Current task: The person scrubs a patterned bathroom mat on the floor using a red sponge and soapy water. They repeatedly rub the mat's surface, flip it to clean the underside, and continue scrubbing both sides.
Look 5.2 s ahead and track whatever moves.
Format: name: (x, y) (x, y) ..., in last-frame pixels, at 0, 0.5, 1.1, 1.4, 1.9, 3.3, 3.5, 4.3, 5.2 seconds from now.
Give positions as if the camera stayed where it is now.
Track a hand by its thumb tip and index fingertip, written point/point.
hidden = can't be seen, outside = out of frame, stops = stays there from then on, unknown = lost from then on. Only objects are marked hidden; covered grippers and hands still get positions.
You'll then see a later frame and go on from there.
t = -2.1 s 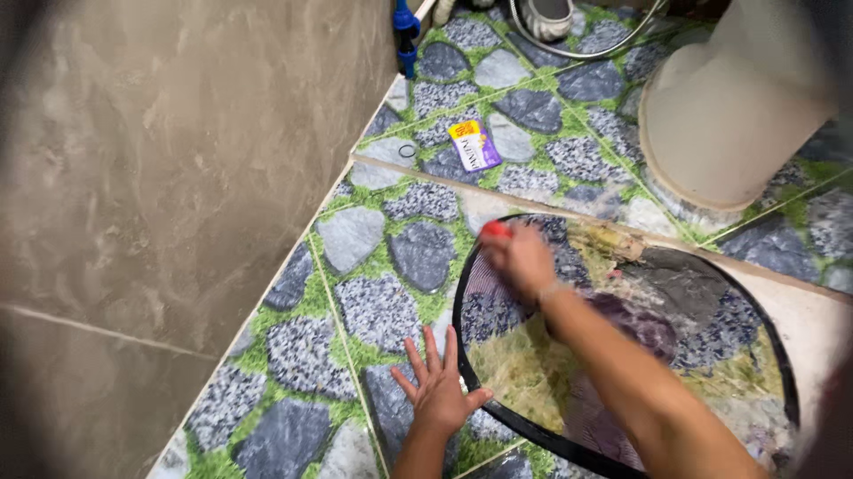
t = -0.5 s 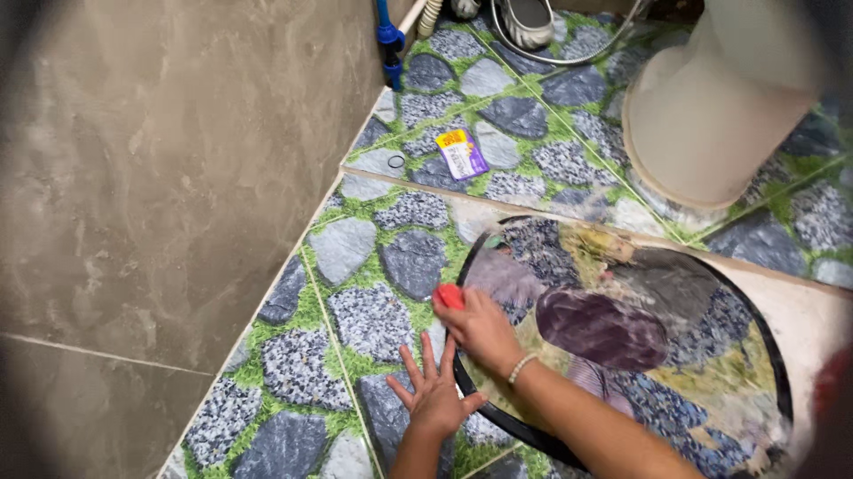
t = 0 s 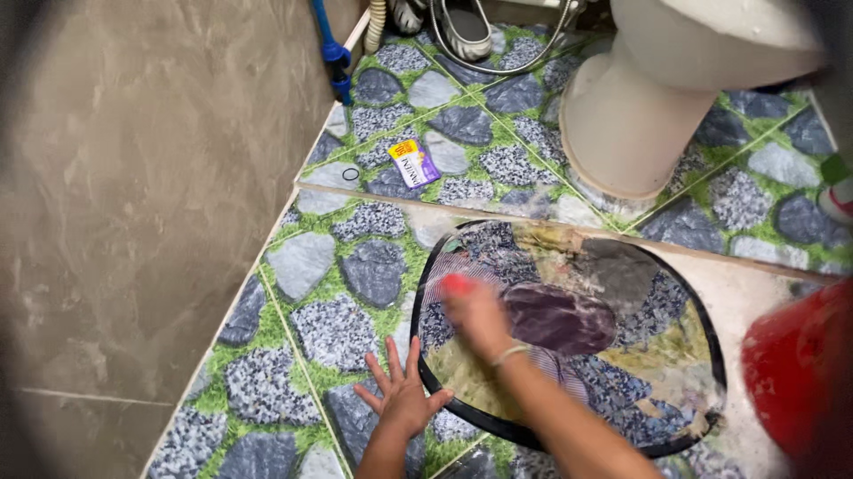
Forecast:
red scrub brush: (458, 287) (623, 321) (614, 377) (478, 308) (550, 288) (430, 268) (644, 285) (610, 319) (580, 354)
oval patchwork mat with black trim: (558, 319) (557, 326) (533, 378) (524, 378) stops
left hand: (453, 396)/(415, 338) (443, 346)/(421, 308) (399, 381)/(399, 351) (436, 352)/(403, 291) (440, 356)/(405, 289) (441, 357)/(407, 291) (441, 357)/(406, 291) (437, 354)/(404, 289) (599, 373)/(575, 331)
right hand: (468, 288)/(465, 292) (610, 340)/(614, 326) (600, 401)/(613, 388) (473, 323)/(468, 311) (536, 295)/(526, 303) (439, 278)/(439, 262) (614, 276)/(619, 269) (587, 323)/(580, 329) (626, 393)/(649, 371)

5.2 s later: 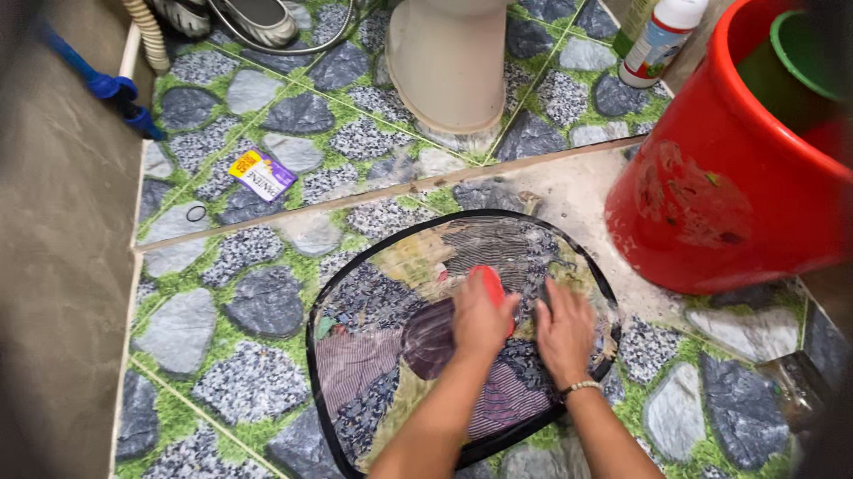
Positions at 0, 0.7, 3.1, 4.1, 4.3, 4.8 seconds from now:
red scrub brush: (490, 290) (437, 222) (581, 231) (444, 232) (510, 282) (483, 274)
left hand: (510, 299)/(479, 273) (448, 227)/(443, 230) (567, 221)/(568, 220) (455, 243)/(445, 245) (502, 277)/(497, 271) (464, 267)/(460, 268)
right hand: (537, 305)/(549, 278) (559, 303)/(569, 283) (555, 303)/(572, 285) (559, 311)/(575, 293) stops

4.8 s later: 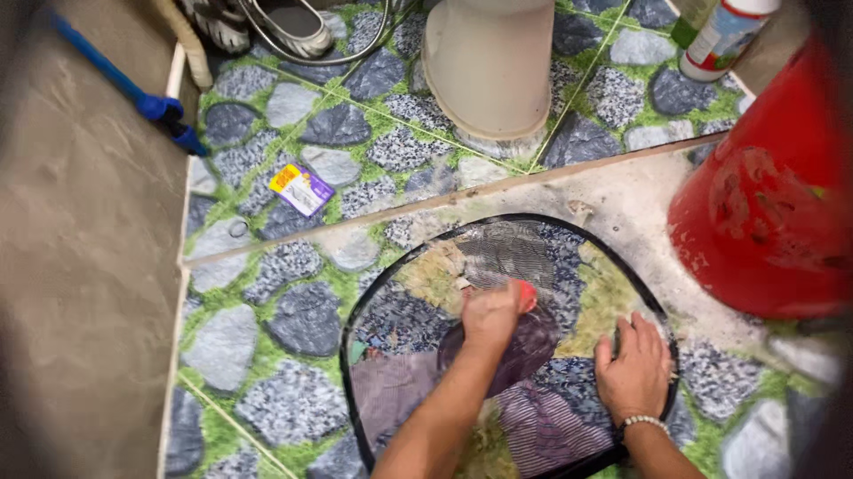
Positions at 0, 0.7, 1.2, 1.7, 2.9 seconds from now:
red scrub brush: (521, 295) (411, 279) (493, 275) (489, 260) (388, 270)
left hand: (500, 288)/(496, 288) (413, 283)/(418, 277) (473, 262)/(486, 266) (487, 265)/(477, 261) (394, 276)/(386, 280)

